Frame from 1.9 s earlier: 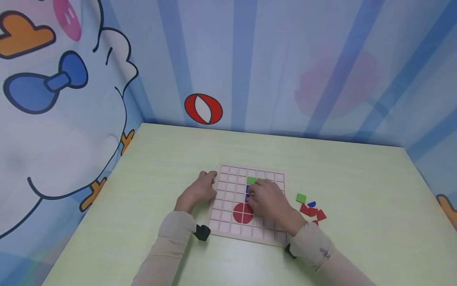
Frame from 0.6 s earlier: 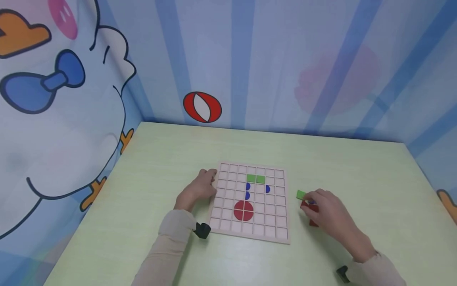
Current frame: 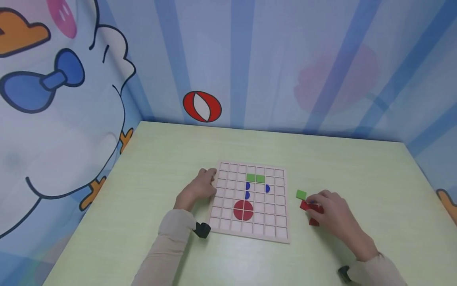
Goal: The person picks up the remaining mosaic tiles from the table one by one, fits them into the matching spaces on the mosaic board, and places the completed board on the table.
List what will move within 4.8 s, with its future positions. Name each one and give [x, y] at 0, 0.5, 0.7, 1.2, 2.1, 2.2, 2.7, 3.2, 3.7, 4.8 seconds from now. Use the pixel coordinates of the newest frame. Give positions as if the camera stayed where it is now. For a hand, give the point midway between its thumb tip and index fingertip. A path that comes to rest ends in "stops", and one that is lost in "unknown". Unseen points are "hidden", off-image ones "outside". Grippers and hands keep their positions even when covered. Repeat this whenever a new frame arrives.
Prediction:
red quarter-circle tile: [313, 222] [313, 222] [313, 222] [313, 222] [315, 219] [315, 219] [314, 219] [300, 209] [288, 202] [262, 205]
right hand: [300, 202] [299, 201] [298, 202] [306, 209] [307, 217] [307, 217] [307, 216] [295, 205] [282, 198] [257, 203]

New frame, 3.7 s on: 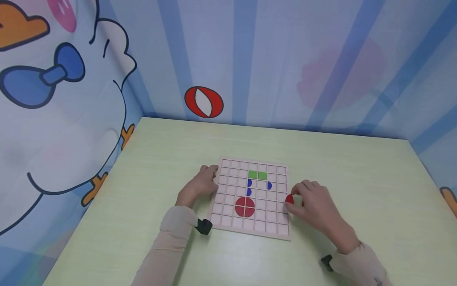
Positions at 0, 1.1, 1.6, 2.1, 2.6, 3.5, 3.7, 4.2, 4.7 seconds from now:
red quarter-circle tile: [290, 199] [263, 202] stops
right hand: [284, 195] [259, 200] [257, 200] [257, 201] [257, 200] [259, 201] [260, 201] [261, 201] [263, 200]

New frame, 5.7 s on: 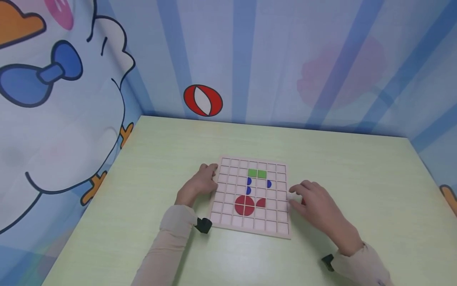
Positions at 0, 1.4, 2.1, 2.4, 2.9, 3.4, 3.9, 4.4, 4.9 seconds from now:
red quarter-circle tile: hidden [325, 205] [325, 205] [324, 204] [313, 197] [296, 196] [277, 200] [264, 210] [261, 212]
right hand: [285, 194] [314, 201] [318, 204] [318, 204] [307, 197] [292, 195] [273, 198] [261, 208] [259, 209]

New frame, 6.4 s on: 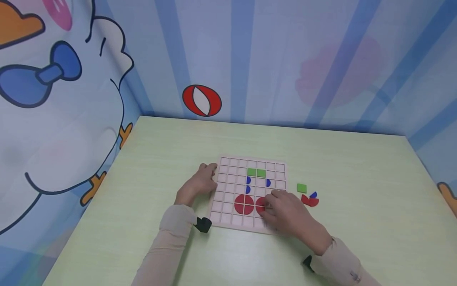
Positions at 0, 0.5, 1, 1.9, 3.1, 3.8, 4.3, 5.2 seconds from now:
red quarter-circle tile: [313, 203] [313, 202] [313, 202] [313, 201] [285, 206] [272, 211] stops
right hand: [259, 205] [283, 199] [305, 201] [309, 201] [281, 205] [269, 208] stops

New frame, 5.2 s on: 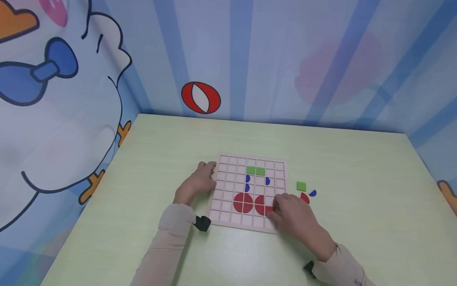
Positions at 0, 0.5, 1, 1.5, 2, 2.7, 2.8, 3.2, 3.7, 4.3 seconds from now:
red quarter-circle tile: [305, 198] [305, 198] [305, 198] [304, 197] [304, 197] [305, 197] [305, 197] [306, 197] [297, 193] [279, 196]
right hand: [267, 207] [280, 198] [296, 195] [299, 194] [298, 194] [298, 194] [298, 194] [299, 194] [291, 191] [272, 195]

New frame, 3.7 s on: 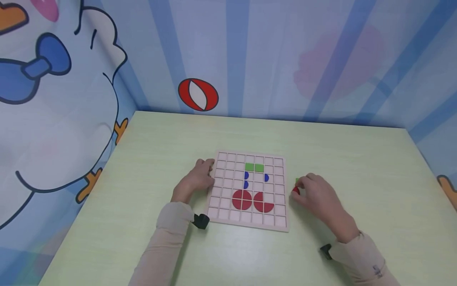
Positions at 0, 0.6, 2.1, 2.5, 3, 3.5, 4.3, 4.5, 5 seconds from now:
red quarter-circle tile: [296, 190] [278, 193] [268, 198] stops
right hand: [290, 187] [271, 192] [265, 192] [269, 194] [272, 192] [293, 187] [305, 187] stops

